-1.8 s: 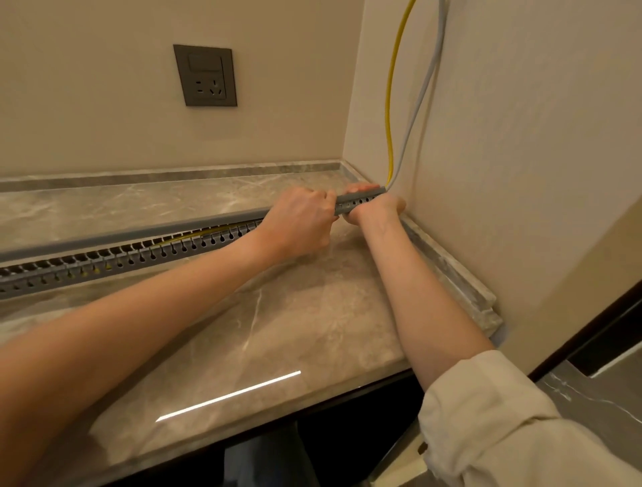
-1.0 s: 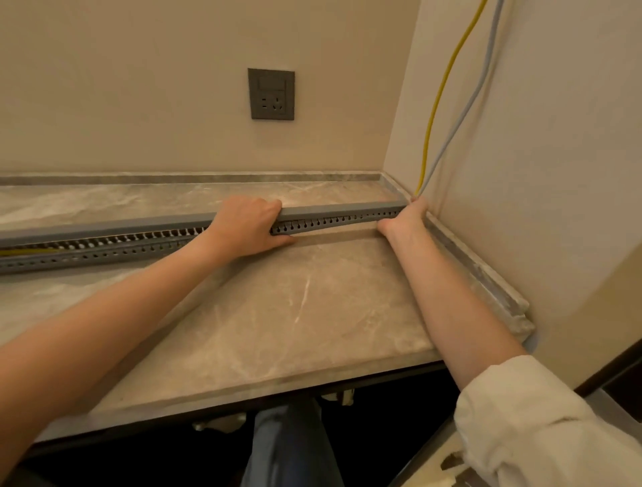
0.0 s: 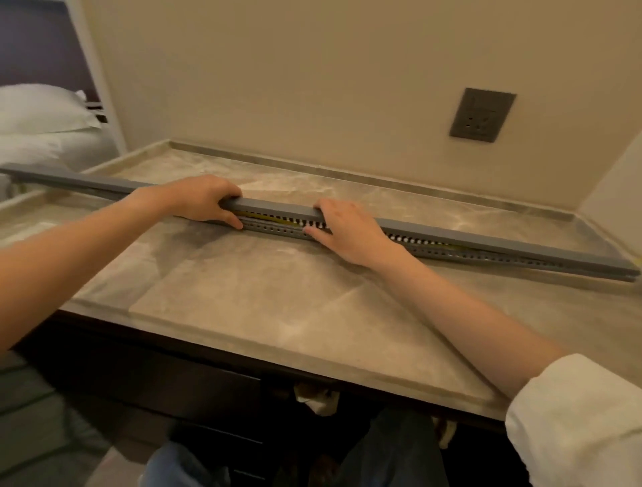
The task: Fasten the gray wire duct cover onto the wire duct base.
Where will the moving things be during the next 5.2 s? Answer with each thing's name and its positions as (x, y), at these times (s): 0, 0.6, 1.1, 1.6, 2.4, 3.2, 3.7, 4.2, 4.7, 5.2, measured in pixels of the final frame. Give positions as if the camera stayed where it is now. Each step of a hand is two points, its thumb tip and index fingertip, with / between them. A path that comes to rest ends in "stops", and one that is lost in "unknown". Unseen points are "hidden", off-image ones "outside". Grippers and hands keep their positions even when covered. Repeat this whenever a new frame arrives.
long gray wire duct cover: (291, 211) (283, 198) (266, 195) (283, 201) (283, 200) (320, 208) (318, 210) (126, 173) (274, 201) (279, 204)
gray slotted wire duct base: (289, 229) (282, 213) (259, 209) (289, 216) (240, 214) (138, 189) (134, 187) (211, 211) (148, 193) (150, 196)
left hand: (245, 227)/(235, 213) (251, 205)/(234, 197) (234, 209)/(230, 183) (120, 190)/(121, 174) (118, 193)/(133, 181) (108, 182)/(123, 167) (85, 175)/(95, 173) (73, 175)/(82, 167) (73, 173)/(78, 174) (79, 184)/(76, 179)
right hand: (304, 224)/(315, 209) (294, 213)/(308, 202) (255, 208)/(268, 198) (150, 185)/(166, 178) (152, 177)/(175, 191) (144, 191)/(155, 178) (146, 193)/(159, 182) (137, 194)/(154, 181) (107, 169)/(113, 192) (113, 169)/(116, 194)

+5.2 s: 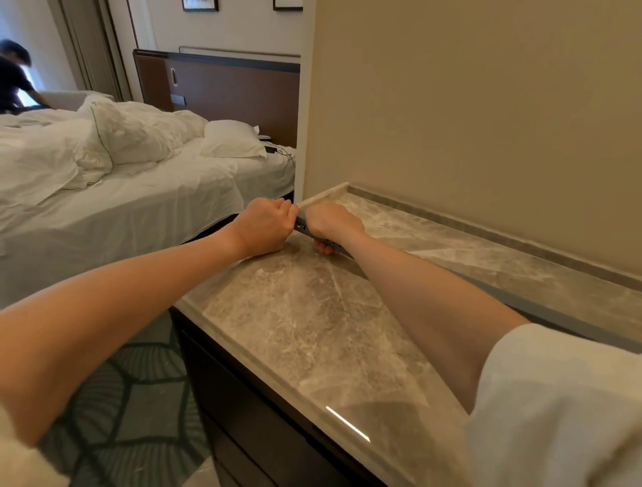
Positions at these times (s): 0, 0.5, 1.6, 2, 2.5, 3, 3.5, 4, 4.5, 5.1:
long gray wire duct cover: (497, 294) (532, 311) (452, 280) (542, 316) (547, 322) (606, 347) (598, 325) (554, 273) (587, 285) (583, 259)
gray slotted wire duct base: (339, 249) (335, 255) (477, 305) (402, 286) (543, 346) (601, 367) (595, 340) (556, 263) (587, 275) (584, 249)
left hand: (281, 226)/(280, 222) (284, 199)/(277, 218) (288, 194)/(271, 212) (315, 209)/(293, 231) (498, 303)/(444, 299) (548, 345)/(525, 322) (549, 322)/(527, 297) (540, 271)/(493, 258) (549, 269)/(496, 261) (522, 240)/(511, 236)
right hand: (314, 218)/(312, 243) (307, 224)/(302, 244) (306, 224)/(304, 238) (356, 229)/(367, 244) (537, 295)/(579, 330) (637, 386)/outside (641, 369)/outside (610, 305)/(632, 306) (617, 315)/outside outside

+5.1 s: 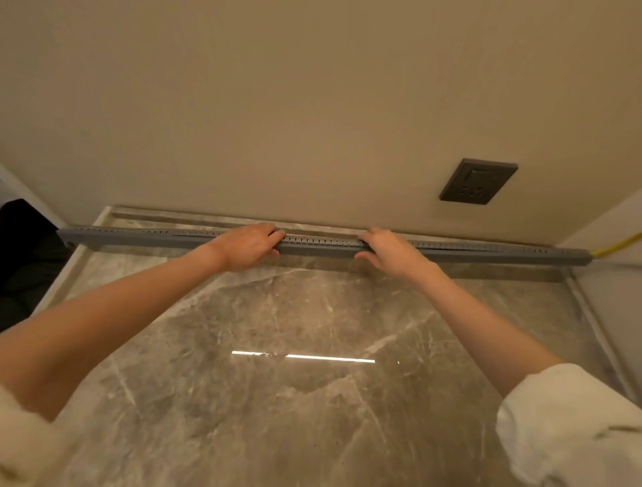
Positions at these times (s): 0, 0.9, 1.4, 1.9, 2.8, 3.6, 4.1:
long gray wire duct cover: (323, 251) (321, 231) (318, 236) (318, 239) (319, 238) (318, 234) (319, 233)
gray slotted wire duct base: (323, 241) (321, 222) (318, 224) (318, 228) (319, 249) (318, 225) (320, 222)
left hand: (280, 249)/(276, 240) (281, 228)/(281, 210) (264, 238)/(267, 218) (256, 239)/(262, 227) (280, 238)/(268, 226) (291, 221)/(272, 219) (285, 229)/(278, 213)
right hand: (356, 254)/(363, 247) (357, 233)/(369, 225) (356, 238)/(370, 226) (356, 240)/(366, 233) (359, 227)/(369, 248) (357, 224)/(371, 223) (364, 233)/(369, 216)

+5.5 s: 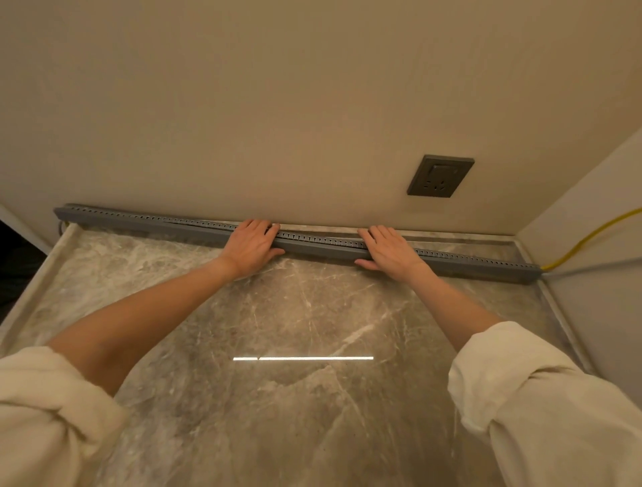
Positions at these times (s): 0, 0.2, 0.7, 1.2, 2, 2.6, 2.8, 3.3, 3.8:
long gray wire duct cover: (306, 250) (308, 251) (313, 236) (317, 236) (321, 241) (321, 234) (323, 235) (328, 229) (329, 232)
gray slotted wire duct base: (306, 239) (309, 238) (313, 229) (317, 226) (321, 231) (321, 227) (323, 226) (328, 220) (328, 221)
left hand: (283, 249)/(274, 226) (283, 247)/(277, 228) (283, 243)/(275, 225) (287, 233)/(277, 220) (311, 242)/(298, 228) (311, 236)/(299, 226) (311, 234)/(298, 223) (296, 224)/(302, 221) (299, 228)/(304, 222)
right hand: (355, 258)/(364, 232) (370, 261)/(370, 237) (413, 245)/(402, 230) (401, 234)/(392, 218) (404, 248)/(415, 221) (477, 241)/(468, 228) (477, 241)/(466, 229) (477, 237)/(466, 221) (486, 252)/(479, 228)

